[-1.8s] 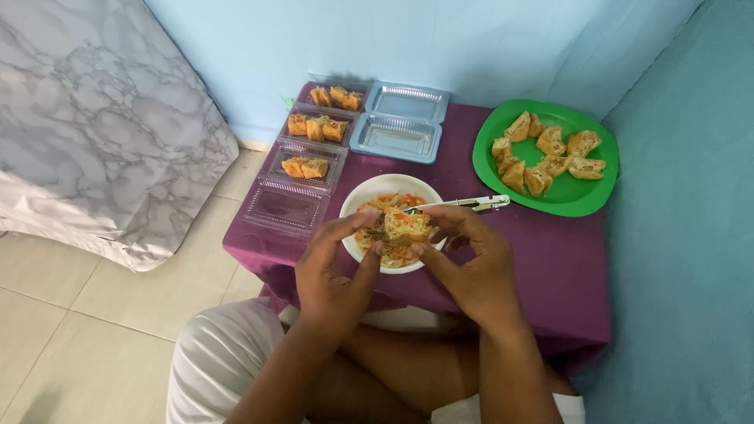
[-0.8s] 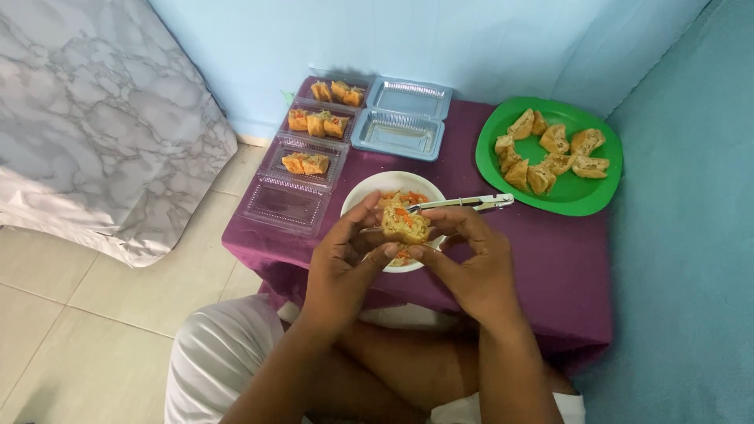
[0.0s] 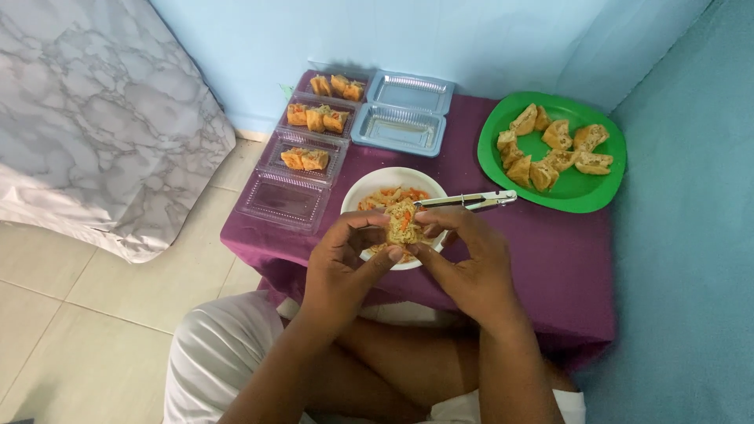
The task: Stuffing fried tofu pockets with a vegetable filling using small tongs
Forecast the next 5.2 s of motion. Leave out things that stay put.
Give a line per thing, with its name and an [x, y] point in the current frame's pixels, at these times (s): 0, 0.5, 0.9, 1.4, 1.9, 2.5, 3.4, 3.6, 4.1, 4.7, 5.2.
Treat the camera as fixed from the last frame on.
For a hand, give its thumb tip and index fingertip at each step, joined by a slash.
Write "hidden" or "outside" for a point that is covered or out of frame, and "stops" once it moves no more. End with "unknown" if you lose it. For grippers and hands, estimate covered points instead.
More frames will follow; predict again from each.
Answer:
stuffed fried tofu pocket: [403, 225] [405, 230] [405, 232] [407, 238] [407, 242] [404, 243] [404, 249] [405, 249] [406, 248] [397, 233] [385, 229]
left hand: [407, 253]/[392, 220] [400, 256]/[393, 228] [394, 249]/[394, 225] [392, 256]/[392, 238] [392, 260]/[391, 247] [394, 263]/[387, 251] [390, 266]/[394, 253] [387, 264]/[394, 252] [387, 264]/[396, 250] [383, 251]/[381, 236] [374, 246]/[368, 225]
right hand: [411, 242]/[417, 218] [414, 243]/[412, 225] [413, 245]/[411, 227] [416, 250]/[415, 237] [415, 251]/[419, 243] [418, 251]/[418, 237] [419, 261]/[404, 249] [417, 259]/[401, 240] [420, 260]/[395, 242] [414, 248]/[429, 231] [423, 232]/[429, 245]

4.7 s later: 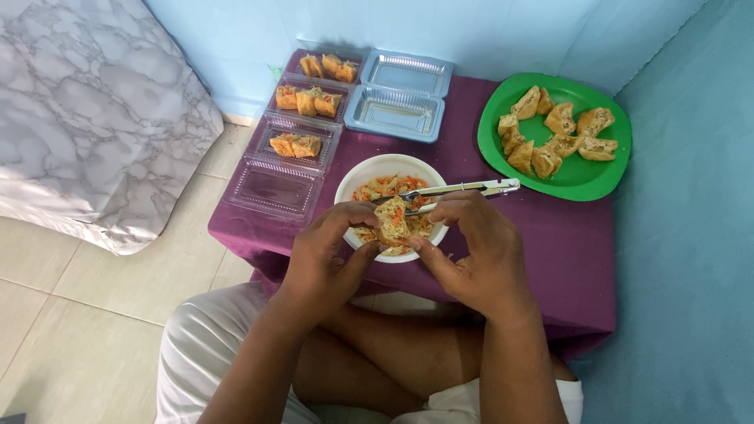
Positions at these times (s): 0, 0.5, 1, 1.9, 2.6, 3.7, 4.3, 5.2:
stuffed fried tofu pocket: [394, 221] [381, 216] [379, 215] [383, 218] [382, 230] [377, 270] [362, 312] outside
left hand: [379, 240]/[377, 224] [370, 234]/[363, 213] [368, 234]/[357, 213] [374, 239]/[359, 214] [373, 254]/[354, 228] [373, 309]/[348, 242] [348, 366]/[338, 270] outside/[289, 356]
right hand: [412, 237]/[427, 218] [421, 220]/[427, 233] [420, 219]/[412, 216] [424, 216]/[412, 205] [397, 256]/[395, 215] [397, 305]/[410, 223] [377, 346]/[405, 284] outside

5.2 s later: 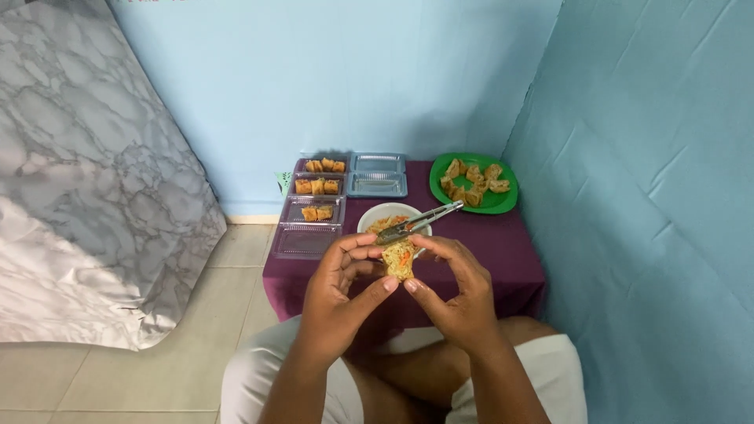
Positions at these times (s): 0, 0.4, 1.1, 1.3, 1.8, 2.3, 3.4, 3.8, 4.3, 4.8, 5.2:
stuffed fried tofu pocket: [398, 260] [396, 216] [389, 202] [386, 203] [383, 208] [387, 214] [388, 222] stops
left hand: [392, 285]/[375, 237] [391, 237]/[375, 204] [385, 224]/[372, 198] [383, 225]/[370, 199] [380, 227]/[371, 205] [380, 235]/[379, 213] [378, 240]/[376, 226] stops
right hand: [407, 286]/[416, 239] [405, 241]/[414, 197] [396, 220]/[402, 185] [395, 220]/[399, 185] [392, 227]/[391, 207] [393, 229]/[393, 212] [400, 231]/[400, 222] [399, 232]/[400, 220] [401, 232]/[396, 216] [402, 235]/[394, 220] [403, 238]/[393, 215]

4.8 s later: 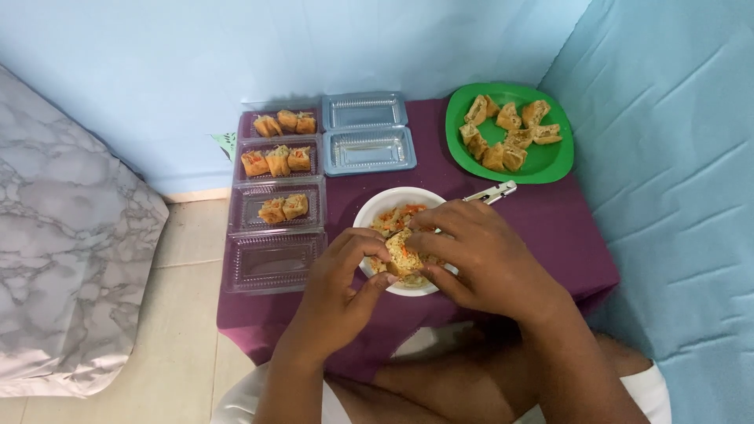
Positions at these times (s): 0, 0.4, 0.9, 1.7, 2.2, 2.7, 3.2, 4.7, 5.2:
stuffed fried tofu pocket: [403, 253] [401, 253] [401, 252] [404, 259] [402, 257] [401, 250] [399, 243] [400, 255] [391, 242]
left hand: [390, 282]/[387, 260] [388, 282]/[385, 260] [386, 282]/[383, 260] [387, 282]/[384, 259] [387, 282]/[385, 258] [386, 278]/[385, 256] [385, 276]/[383, 254] [396, 290]/[380, 263] [383, 275]/[374, 248]
right hand: [428, 271]/[412, 249] [429, 274]/[409, 241] [428, 271]/[409, 241] [431, 274]/[398, 244] [431, 273]/[402, 241] [434, 276]/[407, 233] [435, 242]/[432, 237] [414, 263]/[409, 251] [416, 264]/[417, 235]

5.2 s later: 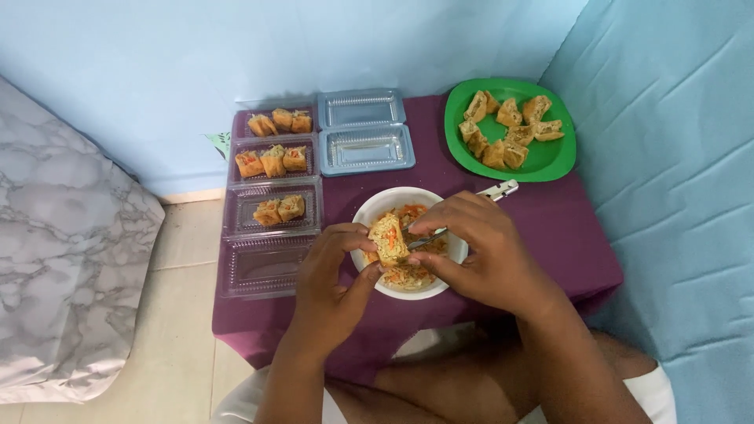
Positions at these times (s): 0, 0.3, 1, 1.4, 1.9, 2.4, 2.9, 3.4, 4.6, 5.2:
left hand: [380, 274]/[371, 247] [384, 273]/[377, 249] [384, 271]/[387, 252] [383, 274]/[380, 257] [386, 275]/[381, 256] [386, 274]/[383, 254] [386, 272]/[383, 251] [386, 271]/[383, 251] [398, 273]/[361, 209] [395, 257]/[358, 224]
right hand: [414, 263]/[415, 233] [415, 269]/[406, 242] [422, 263]/[419, 245] [420, 263]/[419, 245] [422, 266]/[412, 240] [425, 268]/[409, 242] [423, 266]/[406, 245] [424, 266]/[405, 236] [413, 268]/[419, 190] [398, 246]/[419, 213]

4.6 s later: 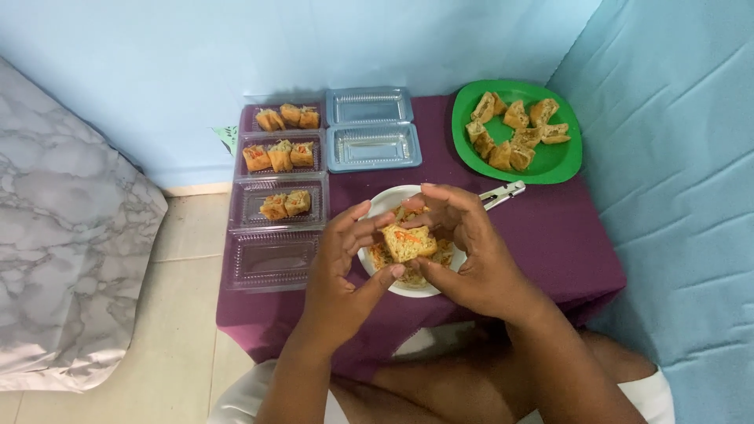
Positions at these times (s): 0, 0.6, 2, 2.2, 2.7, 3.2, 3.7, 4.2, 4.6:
stuffed fried tofu pocket: [409, 243] [390, 229] [387, 237] stops
left hand: [402, 273]/[367, 208] [399, 257]/[363, 223] [374, 248]/[347, 202] [376, 252]/[360, 207] [390, 255]/[357, 214] [387, 251]/[353, 214] [390, 253]/[357, 218] stops
right hand: [417, 268]/[427, 190] [402, 246]/[424, 213] [402, 251]/[401, 235] [404, 248]/[404, 231] [401, 250]/[419, 243] [415, 237]/[419, 235] [414, 238]/[420, 236] [419, 238]/[424, 243] [418, 242]/[424, 249]

